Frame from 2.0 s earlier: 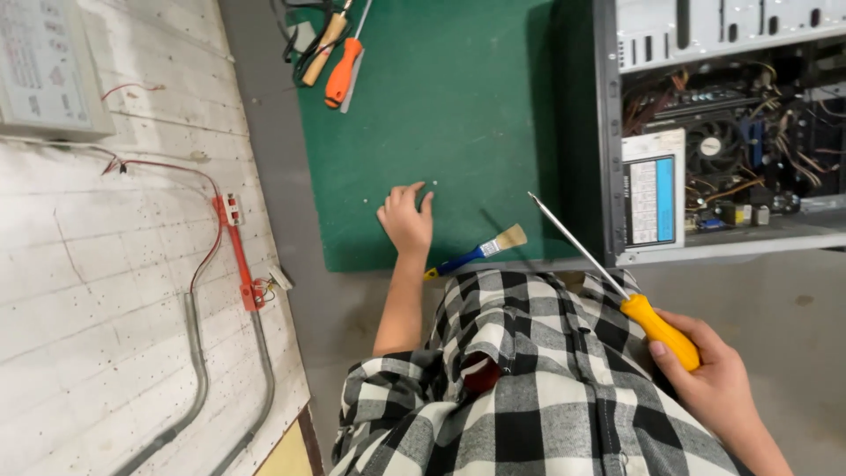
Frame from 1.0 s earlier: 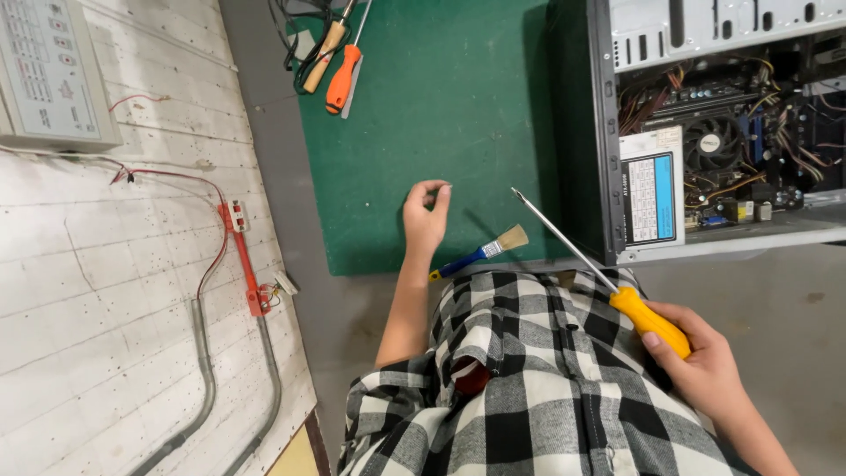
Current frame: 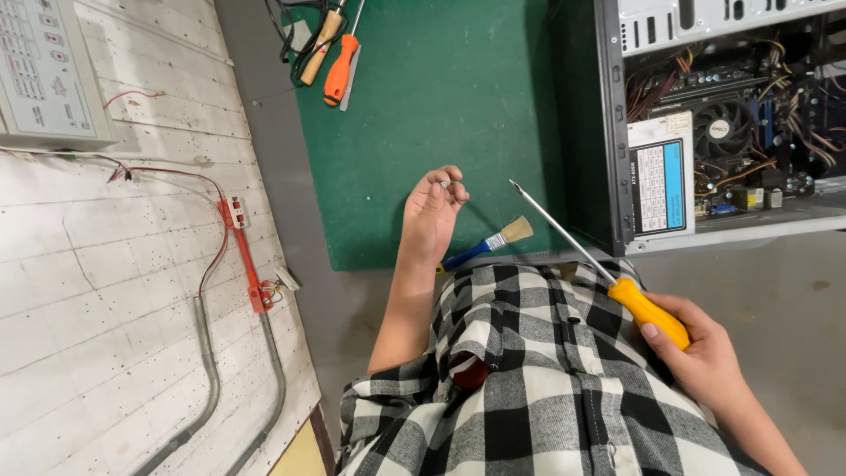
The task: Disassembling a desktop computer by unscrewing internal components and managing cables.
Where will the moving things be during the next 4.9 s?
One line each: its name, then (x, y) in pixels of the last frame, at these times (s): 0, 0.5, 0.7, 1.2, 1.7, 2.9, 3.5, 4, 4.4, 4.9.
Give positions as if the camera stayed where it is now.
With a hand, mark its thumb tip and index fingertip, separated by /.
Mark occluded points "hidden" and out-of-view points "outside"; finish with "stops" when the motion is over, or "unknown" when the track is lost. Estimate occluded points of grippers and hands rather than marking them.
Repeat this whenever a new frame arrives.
yellow-handled screwdriver: (619, 288) (617, 283) (616, 283) (613, 286) (612, 289) outside outside outside outside outside
small silver screw: (366, 198) (366, 198) (368, 197) (373, 195) (380, 196) outside outside outside outside outside
left hand: (439, 185)/(448, 182) (431, 191)/(425, 188) (384, 195)/(377, 185) (371, 196)/(373, 196) (379, 193)/(386, 188) outside outside outside outside outside/(835, 113)
right hand: (646, 327)/(643, 300) (645, 321)/(645, 299) (644, 321)/(643, 298) (639, 323)/(638, 300) (638, 327)/(638, 303) outside outside outside outside outside

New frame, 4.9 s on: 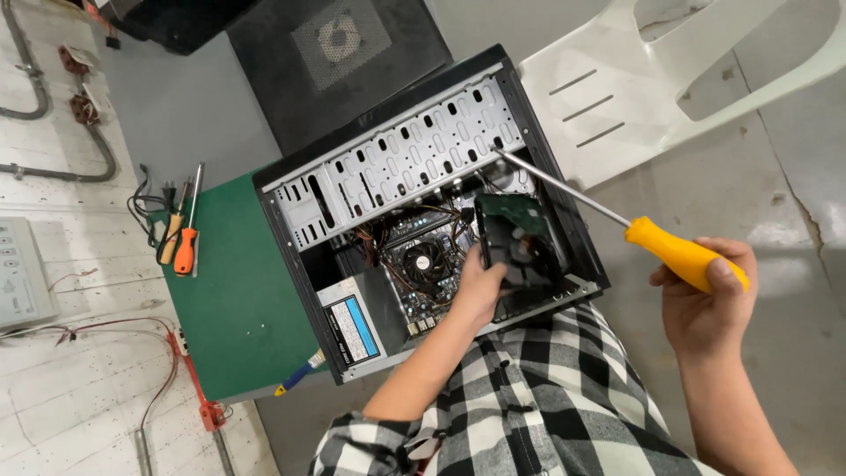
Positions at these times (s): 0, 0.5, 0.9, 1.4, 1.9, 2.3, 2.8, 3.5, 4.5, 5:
yellow-handled screwdriver: (638, 230) (656, 224) (623, 180) (568, 177) (530, 194) (530, 197) (728, 165) (698, 209) (656, 222) (629, 222)
small silver screw: (496, 149) (513, 118) (511, 22) (472, 0) (393, 67) (372, 68) (475, 54) (597, 38) (547, 85) (516, 102)
black hard drive with green circuit board: (517, 241) (467, 275) (518, 277) (498, 309) (519, 352) (528, 347) (500, 235) (495, 213) (472, 218) (477, 213)
left hand: (504, 267)/(496, 242) (460, 273)/(455, 250) (493, 285)/(477, 250) (492, 344)/(444, 305) (485, 399)/(521, 315) (534, 337)/(536, 307) (501, 229)/(500, 207) (497, 203)/(467, 187) (469, 207)/(448, 197) (476, 199)/(453, 194)
right hand: (713, 265)/(702, 246) (733, 265)/(715, 249) (699, 239)/(672, 215) (638, 241)/(617, 217) (591, 247)/(584, 223) (594, 256)/(595, 226) (795, 251)/(773, 213) (769, 278)/(745, 248) (722, 281)/(706, 254) (694, 275)/(679, 252)

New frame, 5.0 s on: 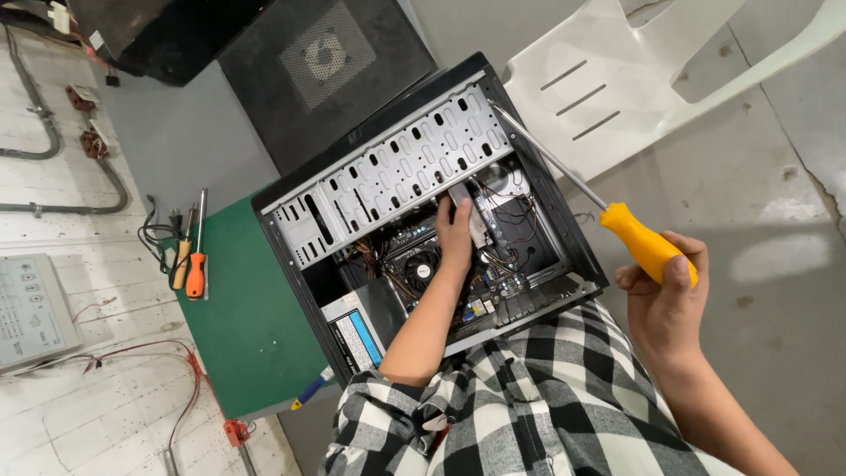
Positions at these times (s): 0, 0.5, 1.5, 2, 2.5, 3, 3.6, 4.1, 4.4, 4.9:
yellow-handled screwdriver: (613, 214) (598, 214) (597, 224) (607, 223) (593, 228) (614, 211) (600, 198) (573, 192) (554, 218) (547, 224)
small silver screw: (492, 104) (479, 115) (482, 123) (492, 118) (482, 133) (474, 146) (465, 138) (433, 142) (413, 185) (411, 197)
black hard drive with green circuit board: (469, 214) (471, 197) (470, 207) (461, 204) (471, 198) (466, 193) (461, 191) (449, 195) (455, 208) (457, 204)
left hand: (466, 201)/(445, 197) (473, 186)/(452, 188) (484, 210)/(450, 188) (474, 204)/(437, 197) (495, 213)/(443, 194) (482, 198)/(448, 186) (467, 197)/(445, 181) (453, 201)/(429, 200) (458, 218)/(442, 207) (460, 202)/(452, 197)
right hand: (680, 263)/(667, 240) (664, 258)/(651, 237) (668, 258)/(652, 239) (670, 267)/(659, 246) (654, 267)/(643, 249) (696, 251)/(687, 224) (678, 227)/(671, 212) (651, 213)/(630, 196) (637, 224)/(615, 212) (629, 229)/(609, 214)

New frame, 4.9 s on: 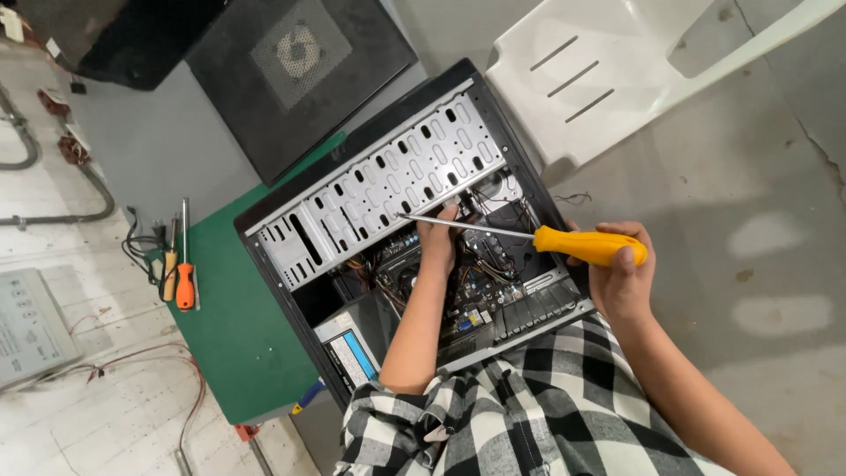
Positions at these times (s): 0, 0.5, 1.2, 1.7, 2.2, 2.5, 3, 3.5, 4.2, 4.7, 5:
yellow-handled screwdriver: (545, 239) (569, 217) (577, 210) stops
small silver screw: (400, 216) (429, 168) (442, 159) (450, 148) stops
black hard drive with green circuit board: (451, 208) (458, 206) (455, 205) (465, 215) (463, 215) (463, 216) (462, 216) (467, 228) (459, 245) (504, 217) (502, 218)
left hand: (454, 205)/(445, 199) (456, 206)/(449, 203) (461, 199)/(454, 212) (466, 221)/(449, 196) (463, 220)/(449, 196) (463, 218)/(451, 198) (455, 212)/(448, 201) (472, 240)/(441, 214) (472, 270)/(440, 230) (513, 241)/(480, 199) (515, 242)/(479, 204)
right hand: (631, 248)/(610, 227) (662, 233)/(627, 218) (663, 224)/(632, 213) stops

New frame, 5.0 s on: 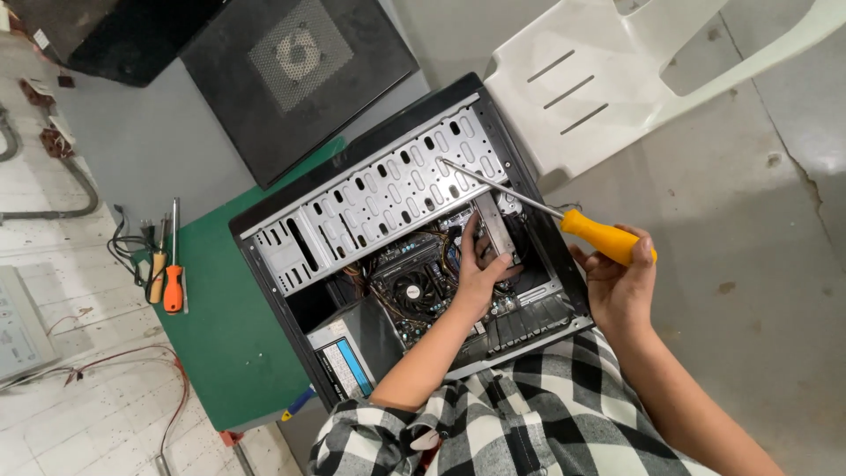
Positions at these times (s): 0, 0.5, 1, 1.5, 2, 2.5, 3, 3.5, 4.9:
black hard drive with green circuit board: (496, 230) (483, 239) (475, 251) (456, 247) (459, 229) (453, 223) (459, 220) (445, 219) (442, 198)
left hand: (508, 255)/(474, 216) (489, 254)/(458, 216) (481, 287)/(454, 243) (465, 267)/(439, 230) (459, 237)/(432, 215) (453, 221)/(437, 201) (480, 238)/(440, 210) (469, 231)/(444, 216) (468, 226)/(442, 224)
right hand: (650, 241)/(623, 230) (647, 241)/(621, 231) (649, 240)/(624, 230) (643, 237)/(618, 229) (641, 240)/(618, 232) (641, 240)/(616, 230) (642, 237)/(615, 227) (637, 246)/(613, 231) (631, 266)/(631, 233)

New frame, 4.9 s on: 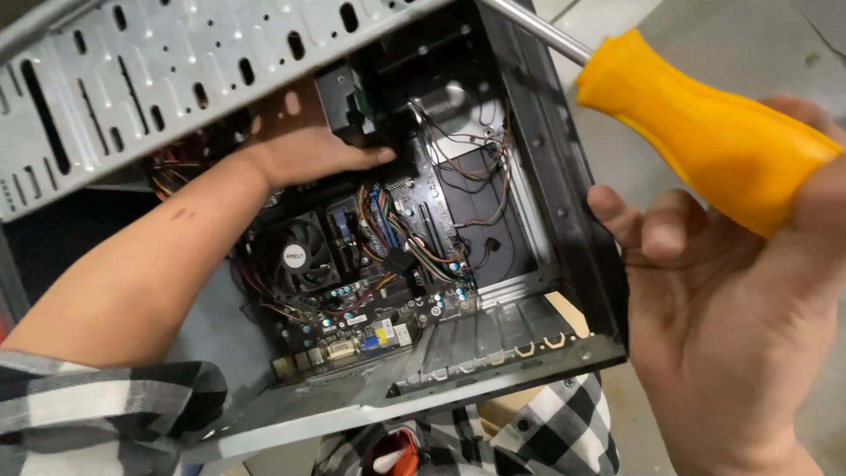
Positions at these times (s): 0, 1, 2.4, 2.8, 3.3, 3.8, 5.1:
yellow-handled screwdriver: (628, 79) (596, 70) (574, 94) (574, 91) (566, 108) (585, 100) hidden
black hard drive with green circuit board: (360, 103) (378, 89) (365, 103) (411, 163) (396, 125) (414, 52) (416, 99)
open black computer case: (317, 198) (288, 169) (274, 167) (278, 167) (279, 169) (281, 176) (277, 189)
left hand: (394, 154)/(367, 163) (320, 60)/(283, 28) (404, 133)/(366, 80) (444, 232)/(370, 131) (433, 161)/(354, 80) (433, 45)/(425, 53) (443, 73)/(407, 45)
right hand: (843, 179)/(766, 130) outside/(759, 115) (832, 176)/(758, 134) (832, 167)/(753, 129) (826, 186)/(744, 140) outside/(757, 130) unknown

